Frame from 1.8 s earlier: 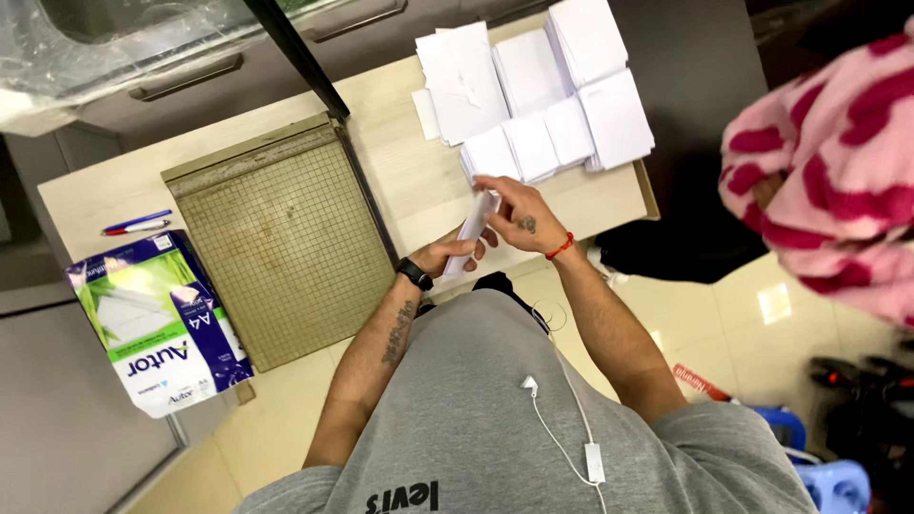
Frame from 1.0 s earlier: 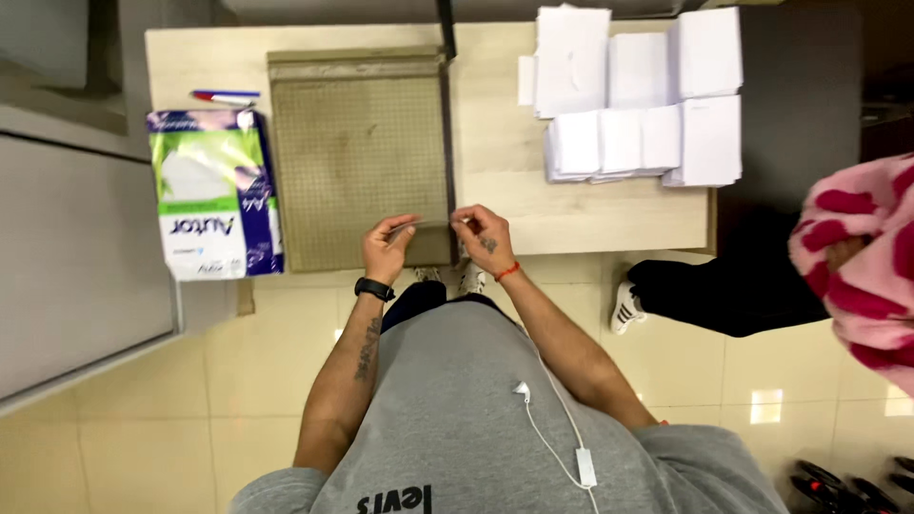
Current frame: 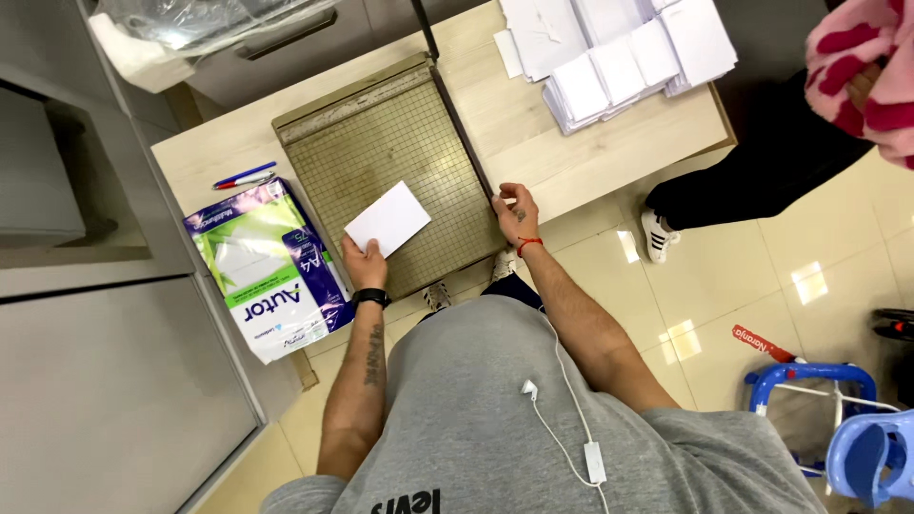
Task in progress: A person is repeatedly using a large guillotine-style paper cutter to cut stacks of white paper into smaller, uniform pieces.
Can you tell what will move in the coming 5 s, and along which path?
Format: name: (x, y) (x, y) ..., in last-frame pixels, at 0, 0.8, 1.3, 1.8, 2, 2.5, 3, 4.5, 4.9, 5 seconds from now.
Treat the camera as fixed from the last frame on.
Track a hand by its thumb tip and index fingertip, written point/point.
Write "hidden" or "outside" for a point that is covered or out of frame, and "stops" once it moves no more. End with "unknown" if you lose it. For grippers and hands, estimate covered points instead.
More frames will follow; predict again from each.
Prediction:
small stack of white paper: (388, 218) (466, 149) (461, 129) (458, 123) (465, 119) (470, 116) (470, 116) (458, 100) stops
left hand: (374, 235)/(356, 225) (444, 164)/(420, 149) (432, 148)/(420, 134) (429, 144)/(417, 131) (436, 139)/(424, 125) (444, 134)/(431, 122) (444, 128)/(431, 121) (446, 121)/(442, 96) stops
right hand: (493, 194)/(500, 184) (481, 126)/(479, 128) (468, 105)/(470, 110) (463, 99)/(465, 105) (471, 94)/(473, 100) (474, 93)/(478, 99) (469, 100)/(478, 100) (548, 189)/(546, 175) (555, 216)/(560, 190) (549, 212)/(558, 190)

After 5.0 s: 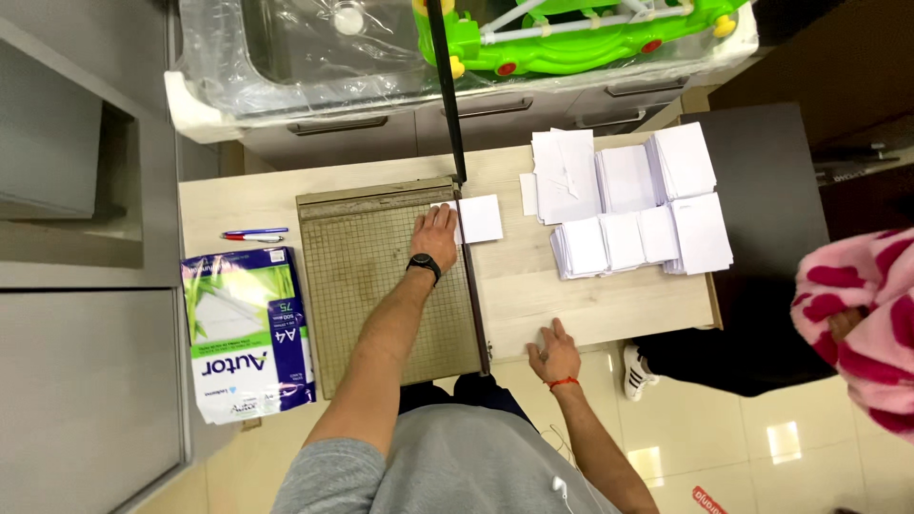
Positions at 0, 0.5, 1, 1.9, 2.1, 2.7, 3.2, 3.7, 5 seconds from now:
black paper cutter blade arm: (446, 83) (446, 83) (446, 83) (455, 128) (458, 144) (481, 295) (490, 281) (487, 274) hidden
left hand: (446, 236)/(455, 210) (449, 230)/(455, 205) (457, 232)/(459, 204) (464, 233)/(462, 203) (465, 236)/(463, 207) (464, 238)/(461, 210) (468, 236)/(466, 207) (466, 238)/(464, 209) (460, 225)/(461, 200)
right hand: (526, 347)/(541, 327) (527, 344)/(540, 327) (499, 224)/(508, 211) unknown

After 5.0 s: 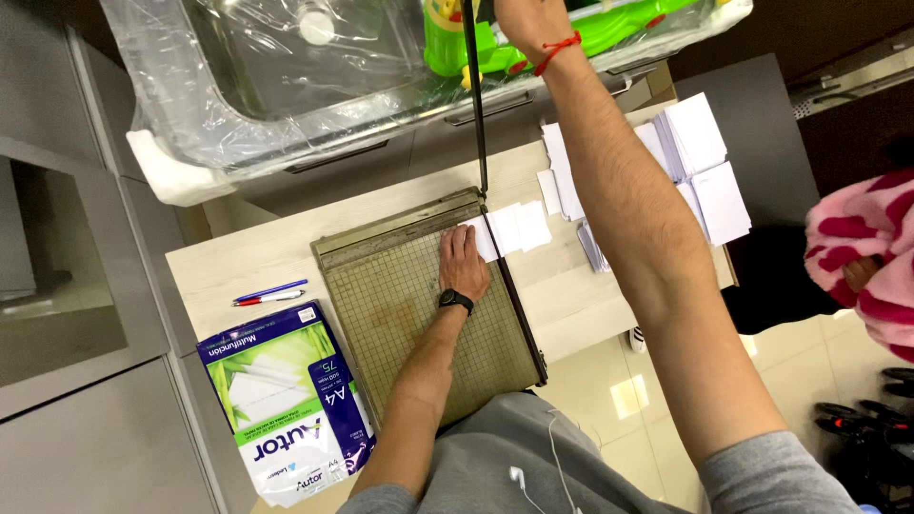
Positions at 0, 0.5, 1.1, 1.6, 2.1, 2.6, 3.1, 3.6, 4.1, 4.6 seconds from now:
small stack of white paper: (483, 237) (506, 247) (580, 325) (593, 307) (584, 314) (586, 314) (576, 322) (581, 320) (598, 311) (581, 321)
small white paper pieces: (524, 226) (524, 226) (516, 232) (546, 305) (558, 316) (562, 317) stops
left hand: (479, 250)/(475, 224) (498, 258)/(496, 238) (536, 267)/(529, 235) (567, 343)/(557, 314) (582, 352)/(574, 325) (585, 358)/(577, 328) (586, 353)/(573, 325) (586, 345)/(570, 326) (566, 344)/(564, 331) (577, 348)/(575, 331)

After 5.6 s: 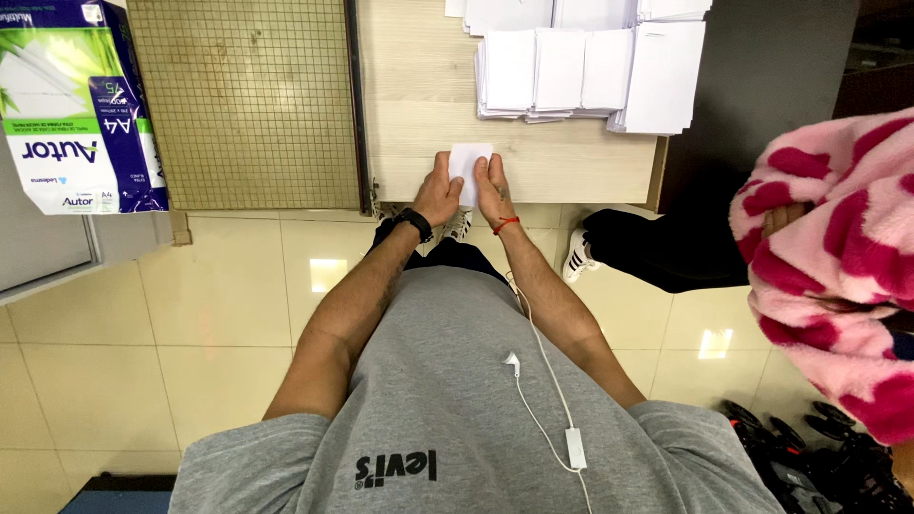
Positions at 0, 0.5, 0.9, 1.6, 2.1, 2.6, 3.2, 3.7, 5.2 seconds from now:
small stack of white paper: (470, 168) (477, 157) (471, 152) (480, 62) (491, 46) (517, 62) stops
small white paper pieces: (470, 168) (477, 157) (471, 152) (480, 62) (491, 46) hidden hidden hidden hidden
small stack of white paper sheets: hidden hidden hidden hidden hidden hidden outside outside (523, 72)
left hand: (458, 175)/(461, 157) (459, 154)/(464, 147) (455, 149)/(460, 142) (462, 63)/(461, 56) (480, 45)/(472, 39) (469, 63)/(461, 72) (472, 177)/(470, 153) (496, 174)/(485, 157) (544, 83)/(527, 39)
right hand: (473, 157)/(485, 149) (492, 160)/(491, 149) (487, 151)/(482, 146) (506, 154)/(502, 153) (522, 192)/(519, 191) (525, 206)/(511, 221) (672, 115)/(665, 118) (698, 1)/(714, 7) (667, 49)/(668, 39)

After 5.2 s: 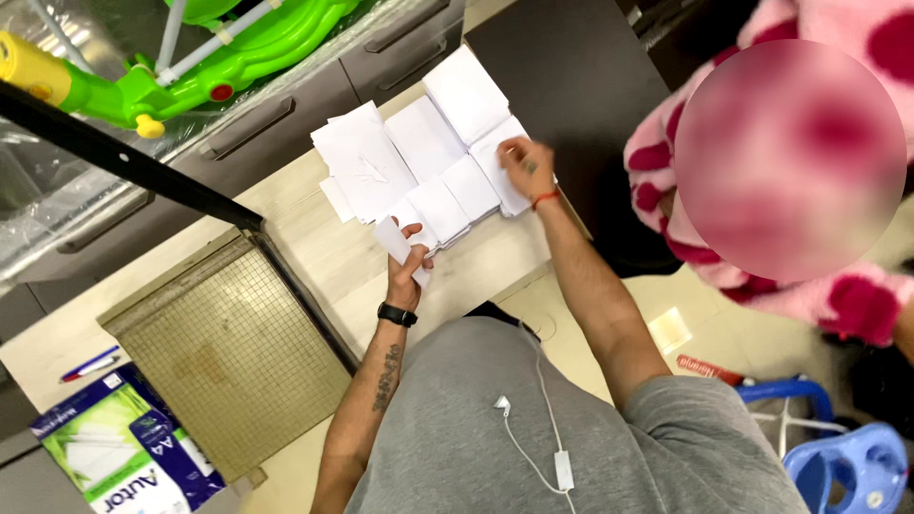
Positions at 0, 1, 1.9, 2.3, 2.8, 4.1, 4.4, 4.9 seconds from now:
small stack of white paper sheets: (403, 251) (399, 256) (398, 250) (377, 256) (376, 258) (382, 268) stops
left hand: (423, 246)/(398, 218) (411, 249)/(388, 224) (403, 241)/(413, 220) (391, 251)/(393, 226) (388, 255)/(389, 230) (394, 260)/(394, 237) (403, 260)/(401, 237) (403, 262)/(380, 233)
right hand: (499, 156)/(494, 151) (501, 99)/(508, 99) (432, 248)/(438, 254) (487, 129)/(487, 130) (483, 113)/(494, 108) (496, 98)/(503, 99) (504, 97)/(506, 105) (499, 97)/(498, 101)

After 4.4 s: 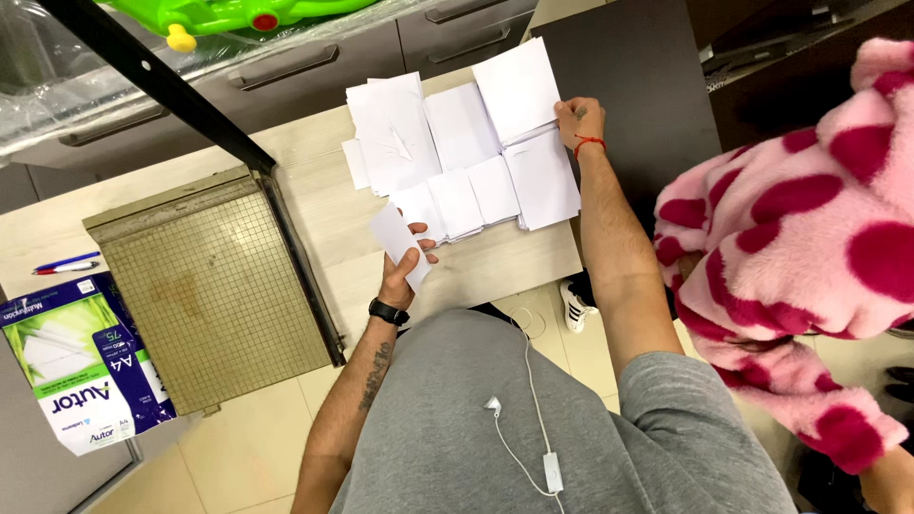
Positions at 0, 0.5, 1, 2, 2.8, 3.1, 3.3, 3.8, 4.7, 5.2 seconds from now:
small stack of white paper sheets: (401, 246) (399, 243) (416, 224) (460, 265) (467, 266) (369, 284) (275, 308) (310, 271) (296, 207) (300, 207)
white paper sheet: (518, 89) (514, 89) (455, 183) hidden hidden hidden hidden hidden hidden hidden
left hand: (417, 245)/(420, 220) (416, 245)/(399, 209) (432, 227)/(432, 201) (439, 276)/(450, 265) (440, 270)/(444, 261) (344, 289)/(331, 277) (257, 318)/(239, 306) (291, 281)/(266, 265) (257, 227)/(239, 205) (267, 227)/(253, 202)
right hand: (557, 103)/(557, 111) (553, 103)/(551, 107) (485, 202)/(485, 202) (480, 261)/(473, 256) (479, 264)/(476, 259) (420, 283)/(416, 280) (379, 294)/(376, 293) (324, 255)/(332, 251) (315, 186)/(328, 187) (315, 187)/(329, 186)

